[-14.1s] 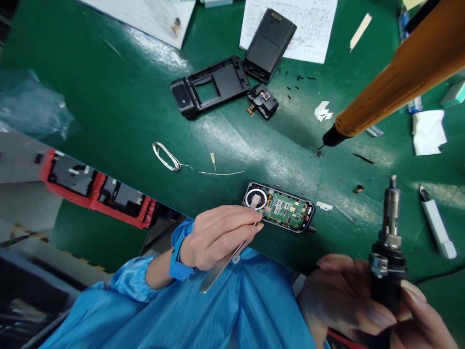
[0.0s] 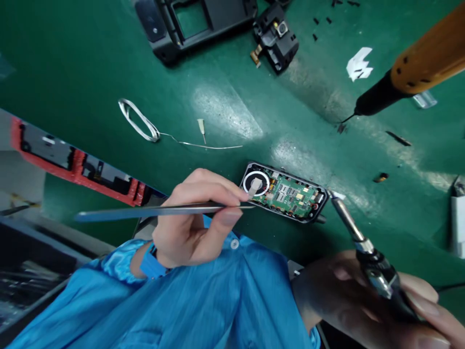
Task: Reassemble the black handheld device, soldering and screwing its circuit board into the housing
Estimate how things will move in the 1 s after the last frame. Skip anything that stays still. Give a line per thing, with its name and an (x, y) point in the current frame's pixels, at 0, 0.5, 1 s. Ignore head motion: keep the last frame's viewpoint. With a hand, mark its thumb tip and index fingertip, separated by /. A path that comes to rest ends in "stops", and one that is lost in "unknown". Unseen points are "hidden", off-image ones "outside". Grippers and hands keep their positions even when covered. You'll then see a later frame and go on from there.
open black handheld device with green circuit board: (284, 193) (283, 195) (273, 204)
soldering iron with black handle: (385, 279) (430, 305) (447, 320)
metal tweezers: (171, 210) (294, 265) (266, 225)
left hand: (248, 205)/(238, 206) (273, 245)/(266, 258) (242, 214)/(243, 239)
right hand: outside/(445, 327) outside outside

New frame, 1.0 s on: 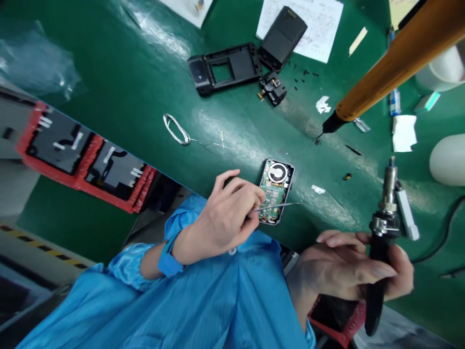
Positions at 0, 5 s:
metal tweezers: (269, 207) (247, 190)
left hand: (250, 202)/(253, 217) (258, 203)/(257, 200)

